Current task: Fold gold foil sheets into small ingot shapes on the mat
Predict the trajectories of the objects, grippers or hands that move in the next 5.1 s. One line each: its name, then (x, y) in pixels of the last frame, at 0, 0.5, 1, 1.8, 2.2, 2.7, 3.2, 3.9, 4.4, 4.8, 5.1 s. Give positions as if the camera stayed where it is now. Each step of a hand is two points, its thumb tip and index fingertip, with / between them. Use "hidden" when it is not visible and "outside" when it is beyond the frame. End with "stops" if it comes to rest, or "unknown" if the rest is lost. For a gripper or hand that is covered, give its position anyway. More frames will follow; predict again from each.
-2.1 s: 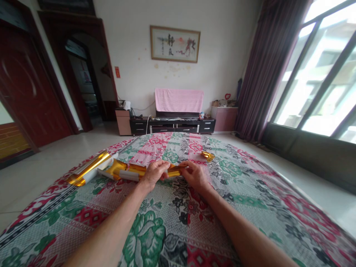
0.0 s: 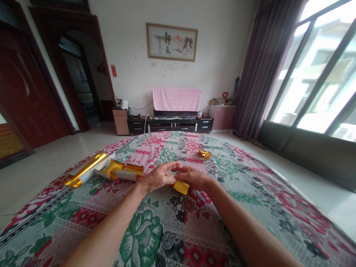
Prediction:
gold foil sheet with white backing: (180, 186) (179, 185) (179, 172) (177, 163) (178, 164) (175, 163) (174, 164) (176, 165) (177, 165) (174, 166) (174, 167)
left hand: (176, 181)/(182, 165) (176, 180)/(178, 163) (174, 169)/(175, 172) (170, 168)/(176, 163) (170, 167)/(175, 163) (170, 166)/(173, 164) (169, 166)/(170, 163) (169, 168)/(172, 166) (171, 168)/(174, 165) (167, 166)/(170, 158) (166, 166)/(170, 159)
right hand: (175, 177)/(171, 171) (176, 181)/(172, 170) (179, 167)/(178, 156) (182, 168)/(180, 164) (182, 167)/(181, 166) (181, 166)/(179, 165) (179, 167)/(176, 166) (181, 167)/(181, 166) (179, 167)/(177, 167) stops

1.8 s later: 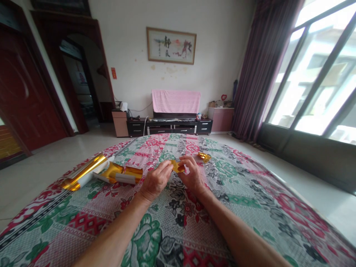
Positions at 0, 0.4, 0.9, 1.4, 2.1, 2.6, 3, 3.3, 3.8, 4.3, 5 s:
left hand: (170, 171)/(175, 166) (170, 170)/(174, 165) (169, 169)/(172, 167) (168, 169)/(170, 166) (168, 171)/(172, 169) (170, 171)/(173, 168) (166, 169)/(169, 161) (165, 169)/(170, 162) (166, 169)/(171, 164) (171, 172)/(176, 169) (168, 170)/(172, 169)

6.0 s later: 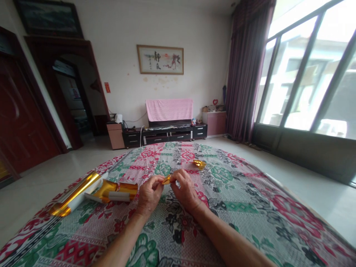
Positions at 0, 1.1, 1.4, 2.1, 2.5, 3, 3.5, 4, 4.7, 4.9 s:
gold foil sheet with white backing: (167, 180) (167, 179) (169, 183) (168, 193) (170, 191) (169, 193) (169, 193) (168, 196) (166, 191) (165, 191)
left hand: (163, 183)/(164, 182) (164, 184)/(164, 184) (164, 187)/(165, 186) (165, 184)/(165, 190) (166, 185)/(167, 184) (164, 189)/(169, 188) (166, 190)/(169, 194) (165, 192)/(170, 195) (162, 196)/(169, 198) (162, 197)/(170, 197)
right hand: (173, 181)/(170, 181) (172, 183)/(170, 176) (169, 185)/(169, 175) (166, 187)/(167, 177) (168, 184)/(168, 176) (172, 184)/(170, 176) (177, 195)/(169, 200) (174, 200)/(170, 201) (170, 199)/(170, 200) (170, 196)/(170, 197)

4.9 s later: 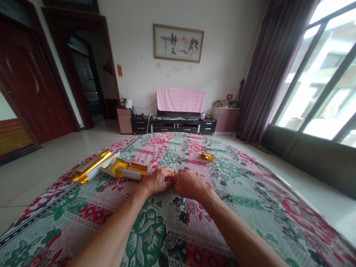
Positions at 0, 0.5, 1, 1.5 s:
right hand: (178, 181)/(177, 182) (184, 179)/(180, 183) (187, 182)/(184, 188) (189, 182)/(182, 185)

